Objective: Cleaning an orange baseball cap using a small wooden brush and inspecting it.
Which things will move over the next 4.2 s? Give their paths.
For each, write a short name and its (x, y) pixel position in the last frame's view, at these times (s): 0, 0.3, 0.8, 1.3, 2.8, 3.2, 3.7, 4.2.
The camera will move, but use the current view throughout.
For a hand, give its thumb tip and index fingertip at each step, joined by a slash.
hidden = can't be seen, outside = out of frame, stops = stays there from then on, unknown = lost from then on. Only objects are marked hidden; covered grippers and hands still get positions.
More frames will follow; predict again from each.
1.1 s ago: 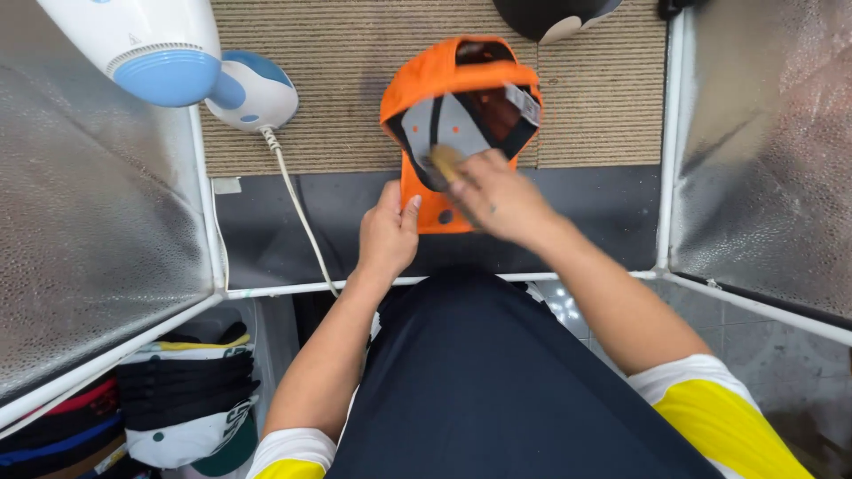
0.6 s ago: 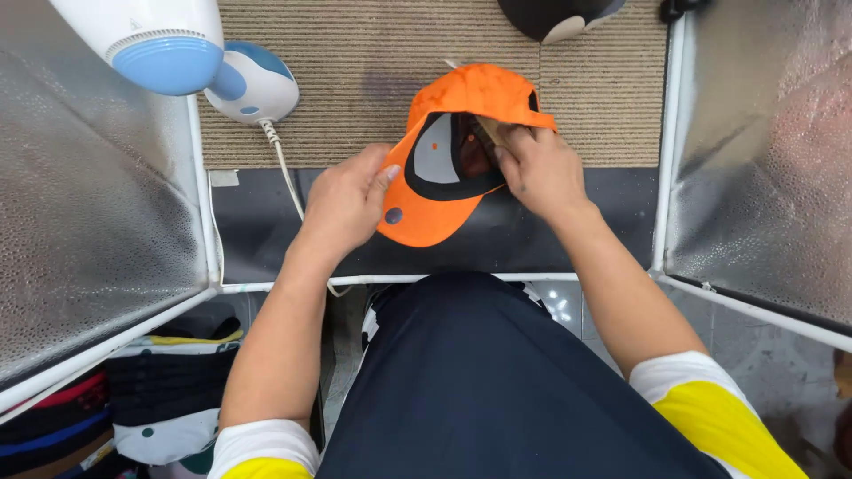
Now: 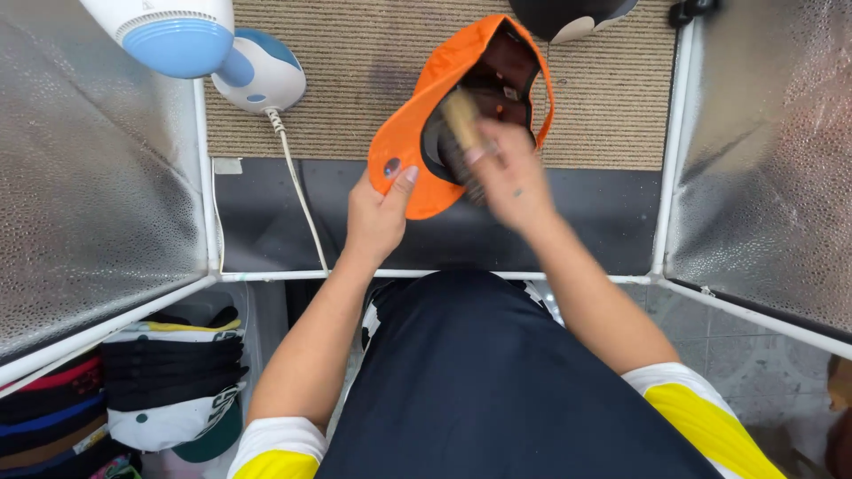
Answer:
orange baseball cap: (459, 117) (457, 141) (461, 121) (452, 125) (442, 135) (448, 125) (444, 137) (449, 106)
small wooden brush: (465, 133) (510, 111) (456, 155) (500, 108) (495, 112) (450, 136) (498, 111) (459, 147)
left hand: (415, 172)/(408, 163) (404, 172)/(400, 167) (411, 148)/(404, 149) (402, 161)/(394, 166) (395, 164)/(386, 161) (398, 171)/(392, 170) (388, 166)/(384, 165) (403, 172)/(400, 164)
right hand: (472, 154)/(475, 129) (500, 143)/(505, 119) (472, 179)/(469, 151) (486, 148)/(491, 117) (482, 147)/(493, 132) (452, 171)/(465, 158) (484, 137)/(499, 119) (455, 157)/(463, 146)

